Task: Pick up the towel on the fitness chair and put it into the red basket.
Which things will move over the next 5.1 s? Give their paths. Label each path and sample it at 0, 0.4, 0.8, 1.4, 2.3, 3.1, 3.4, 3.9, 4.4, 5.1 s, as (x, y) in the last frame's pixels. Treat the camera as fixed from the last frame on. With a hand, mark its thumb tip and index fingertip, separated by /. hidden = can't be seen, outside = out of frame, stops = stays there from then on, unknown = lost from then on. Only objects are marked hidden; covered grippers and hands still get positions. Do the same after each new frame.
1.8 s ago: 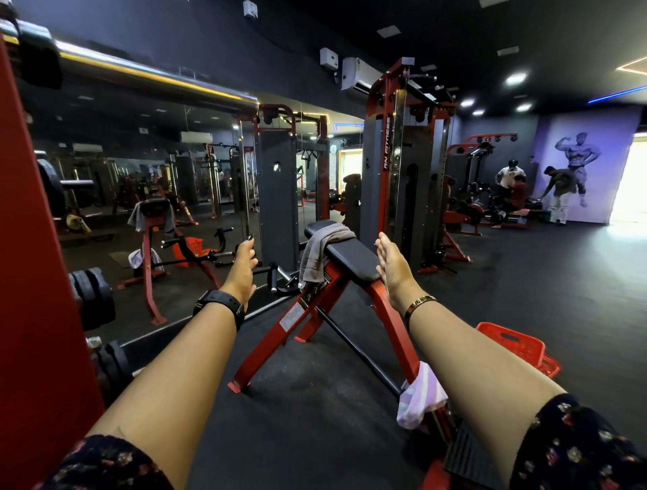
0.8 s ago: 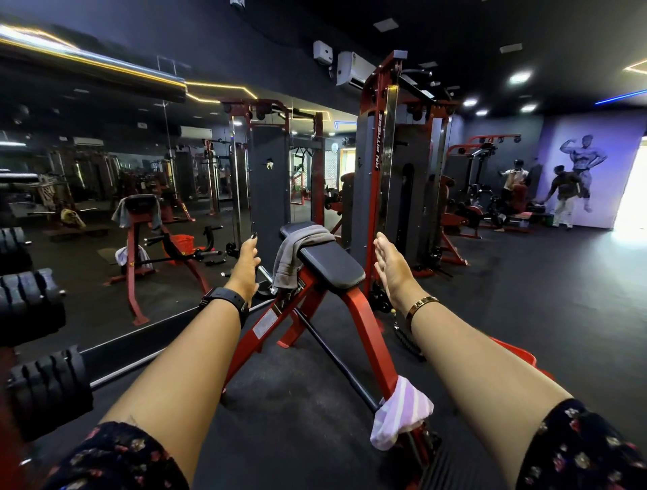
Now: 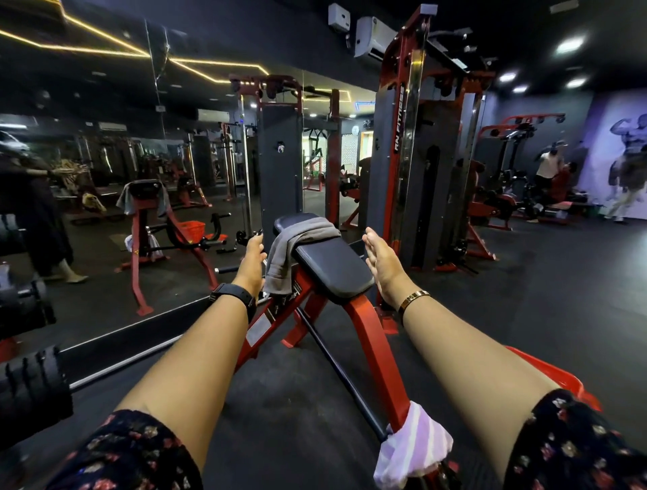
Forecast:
gray towel: (292, 238) (292, 238) (292, 238) (292, 238) (301, 233) (309, 258) (334, 280) (388, 323) (428, 345) (410, 396)
left hand: (262, 234)/(264, 245) (277, 220)/(287, 226) (298, 214)/(293, 225) (309, 236)/(301, 222) (306, 223)/(304, 217) (325, 217)/(312, 205) (351, 226)/(341, 214) (414, 240)/(403, 230) (456, 276)/(437, 267) (427, 328)/(412, 325)
right hand: (368, 235)/(365, 229) (345, 222)/(345, 219) (337, 213)/(337, 211) (315, 239)/(310, 221) (309, 224)/(309, 224) (320, 211)/(321, 212) (347, 212)/(340, 222) (414, 232)/(397, 239) (446, 272)/(436, 277) (414, 330)/(407, 341)

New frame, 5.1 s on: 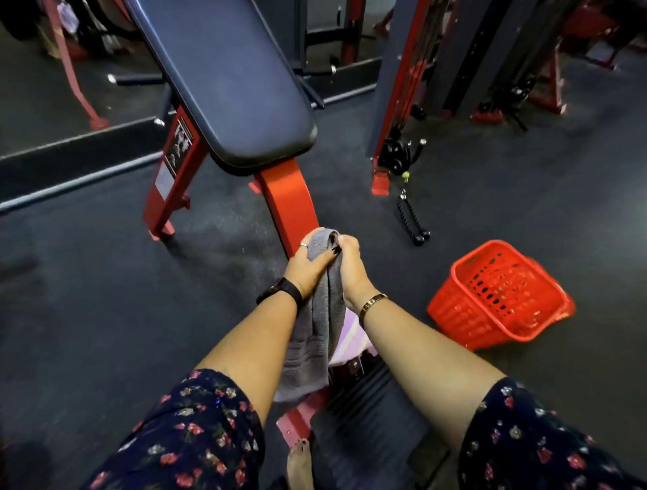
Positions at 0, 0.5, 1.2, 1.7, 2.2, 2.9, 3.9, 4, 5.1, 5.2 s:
gray towel: (316, 313) (318, 339) (317, 349) (359, 317) (473, 387) outside outside outside outside outside
lilac and white striped towel: (350, 339) (350, 339) (350, 324) (405, 289) (534, 327) outside outside outside outside outside
left hand: (341, 251)/(329, 234) (325, 310)/(313, 301) (315, 326)/(306, 310) (357, 263)/(356, 242) (500, 247)/(487, 211) outside/(646, 482) outside outside outside outside
right hand: (331, 241)/(324, 250) (335, 318)/(338, 308) (342, 326)/(342, 321) (402, 267)/(400, 252) (556, 239)/(536, 218) outside outside outside outside outside

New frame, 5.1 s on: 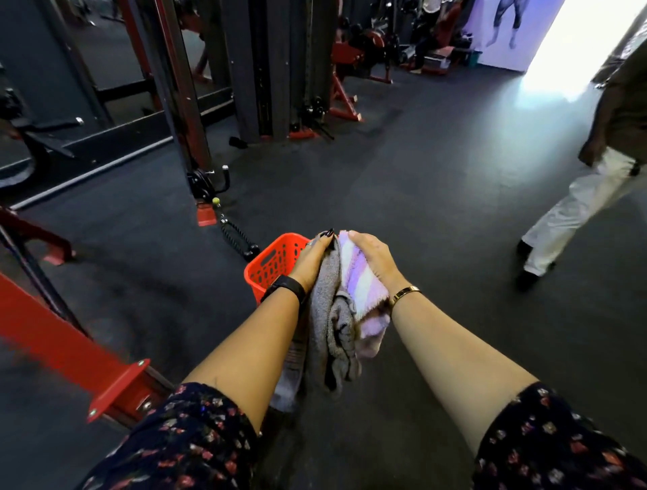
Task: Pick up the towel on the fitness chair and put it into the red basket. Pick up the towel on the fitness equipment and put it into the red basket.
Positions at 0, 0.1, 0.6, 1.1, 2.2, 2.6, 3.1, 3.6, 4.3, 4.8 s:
gray towel: (329, 318) (337, 298) (394, 210) (373, 185) (296, 241) (295, 261) (289, 254) (289, 254) hidden hidden
lilac and white striped towel: (363, 288) (367, 272) (396, 201) (374, 172) (297, 230) (298, 252) (299, 262) stops
left hand: (334, 236)/(342, 242) (340, 224)/(347, 230) (361, 177)/(363, 183) (332, 163)/(330, 167) (272, 234)/(273, 235) (281, 249)/(278, 255) (262, 220)/(262, 227) (237, 111)/(230, 120) (244, 55)/(236, 61) (299, 59)/(295, 65)
right hand: (345, 235)/(343, 242) (349, 222)/(348, 230) (362, 177)/(362, 185) (339, 156)/(342, 166) (284, 225)/(283, 229) (287, 248)/(288, 250) (287, 219)/(281, 220) (273, 118)/(270, 113) (298, 57)/(294, 56) (354, 72)/(357, 72)

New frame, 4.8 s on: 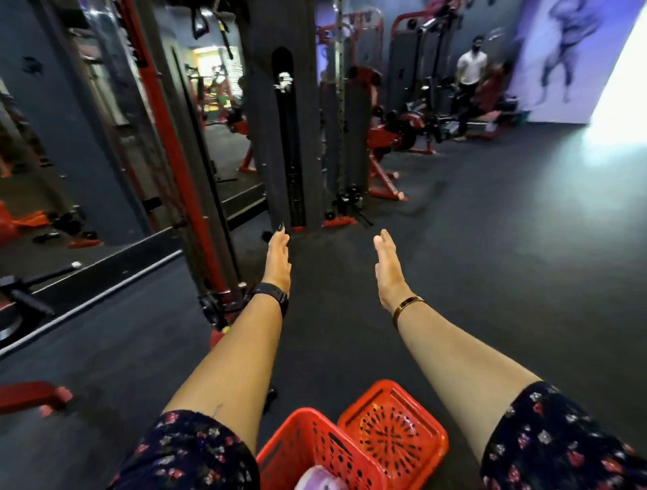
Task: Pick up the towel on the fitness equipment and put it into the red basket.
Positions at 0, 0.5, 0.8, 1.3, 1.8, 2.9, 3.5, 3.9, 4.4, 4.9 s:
left hand: (283, 232)/(283, 231) (531, 247)/(526, 242) outside unknown
right hand: (375, 240)/(383, 230) outside outside unknown

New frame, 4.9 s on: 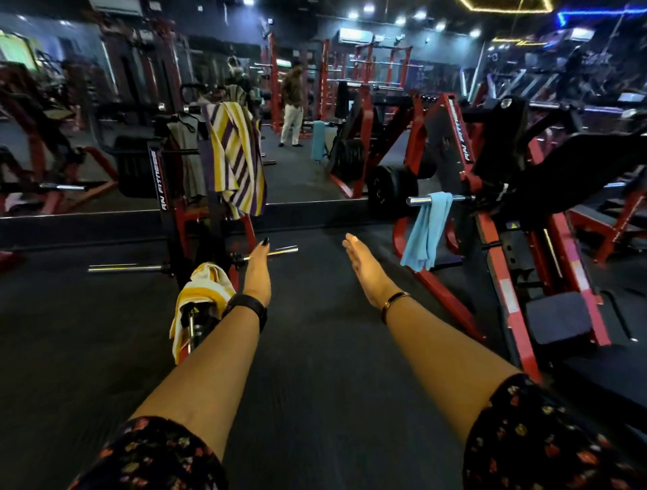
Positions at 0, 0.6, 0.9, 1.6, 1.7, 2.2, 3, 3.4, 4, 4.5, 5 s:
yellow and white striped towel: (201, 295) (201, 295) (201, 295) (201, 295) (201, 295) (201, 295) (201, 295) (204, 305) (202, 294) (190, 251) (193, 215)
left hand: (264, 238)/(264, 238) (287, 212)/(293, 208) (274, 205)/(275, 203) (197, 197)/(187, 207) (189, 196)/(180, 206) (170, 205)/(164, 215) (179, 268)/(176, 282) (193, 288)/(180, 300) (181, 273)/(180, 289) (157, 224)/(154, 230) (172, 171)/(150, 174)
right hand: (350, 235)/(344, 235) (329, 198)/(318, 202) (304, 189)/(292, 201) (225, 183)/(216, 194) (215, 183)/(207, 195) (182, 192)/(176, 204) (187, 271)/(175, 271) (203, 294)/(181, 293) (188, 277)/(181, 280) (169, 221)/(163, 222) (169, 174)/(166, 182)

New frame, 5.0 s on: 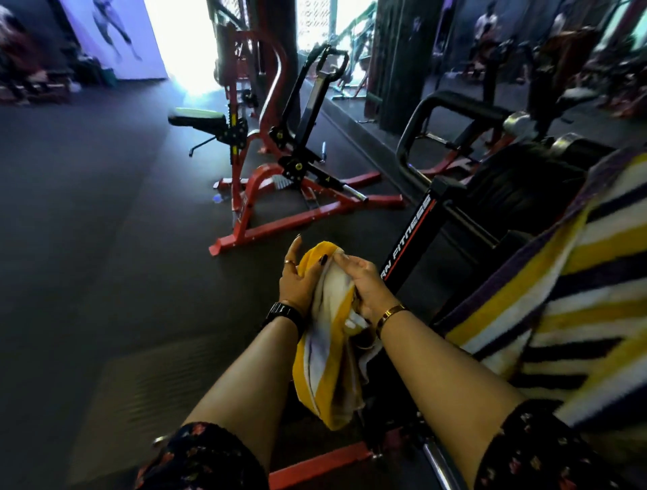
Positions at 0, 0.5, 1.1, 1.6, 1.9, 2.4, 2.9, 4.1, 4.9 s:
yellow and white striped towel: (326, 335) (374, 374) (497, 418) (505, 380) (507, 354) (501, 356) (452, 333) (292, 351) outside
purple, yellow and white striped towel: (571, 303) (571, 303) (571, 303) (571, 303) (571, 303) outside (630, 307) (515, 243) outside
left hand: (327, 257)/(306, 236) (418, 284)/(406, 270) (557, 304)/(557, 288) (579, 260)/(567, 238) (597, 228)/(580, 204) (597, 221)/(585, 198) (500, 196)/(479, 180) (291, 208)/(297, 206) unknown
right hand: (334, 256)/(328, 261) (427, 272)/(407, 277) (596, 288)/(576, 297) outside outside outside (565, 247)/(581, 245) (279, 238)/(331, 181) outside

